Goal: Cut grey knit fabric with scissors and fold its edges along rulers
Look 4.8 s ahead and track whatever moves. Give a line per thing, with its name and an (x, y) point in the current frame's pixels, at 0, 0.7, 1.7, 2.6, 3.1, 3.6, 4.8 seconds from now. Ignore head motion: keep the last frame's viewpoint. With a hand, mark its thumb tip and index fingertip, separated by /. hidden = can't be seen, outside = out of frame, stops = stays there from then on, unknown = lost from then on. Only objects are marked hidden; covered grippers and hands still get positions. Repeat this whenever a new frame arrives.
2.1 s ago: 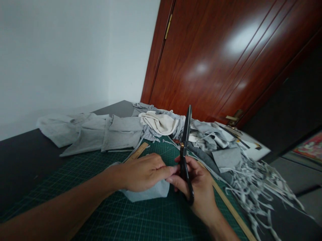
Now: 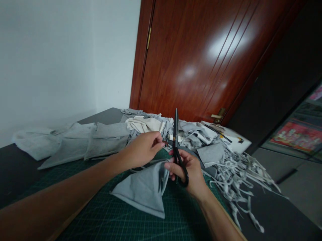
black-handled scissors: hidden (189, 146) (175, 153) (170, 154) (170, 152) (168, 152) (171, 151)
grey knit fabric piece: hidden (158, 164) (143, 153) (137, 162) (135, 162) (149, 159) (154, 161)
left hand: (170, 149)/(164, 153) (176, 209)/(179, 169) (160, 160)/(162, 155) (166, 173)/(165, 163) (159, 160)/(162, 162) (155, 156)/(147, 140) (161, 176)/(167, 153)

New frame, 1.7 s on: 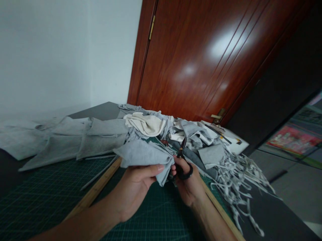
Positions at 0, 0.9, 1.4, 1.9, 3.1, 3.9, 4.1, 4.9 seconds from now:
black-handled scissors: (181, 155) (175, 157) (176, 155) (174, 155) (177, 154) (179, 153) (178, 153) (147, 172)
grey knit fabric piece: (146, 155) (140, 165) (137, 165) (153, 162) (158, 164) (160, 166) (159, 164) (122, 126)
left hand: (167, 165)/(169, 158) (173, 179)/(171, 167) (166, 165)/(167, 165) (161, 160)/(149, 140) (168, 183)/(172, 155) (173, 181)/(173, 154) (169, 172)/(170, 153) (135, 133)/(128, 112)
right hand: (173, 155)/(174, 160) (164, 161)/(168, 161) (160, 168)/(168, 158) (161, 167)/(165, 160) (165, 163)/(168, 158) (164, 164)/(170, 158) (164, 163)/(169, 158) (137, 211)/(143, 189)

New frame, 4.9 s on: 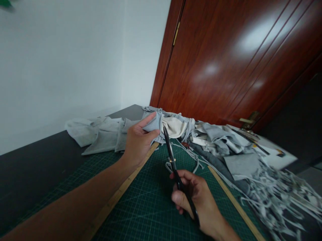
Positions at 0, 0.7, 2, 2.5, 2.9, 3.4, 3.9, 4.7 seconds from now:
black-handled scissors: (174, 167) (168, 171) (171, 168) (174, 167) stops
grey knit fabric piece: (153, 125) (153, 120) (159, 128) (161, 130) (161, 130) (161, 130) (161, 130) hidden
left hand: (164, 131)/(157, 112) (165, 130)/(157, 109) (169, 138)/(163, 116) (172, 140)/(163, 118) stops
right hand: (167, 199)/(169, 183) (164, 206)/(164, 187) (157, 196)/(163, 182) (162, 192)/(166, 177) (167, 192)/(167, 179) (167, 194)/(168, 179) (168, 195)/(166, 181) (164, 194)/(168, 181)

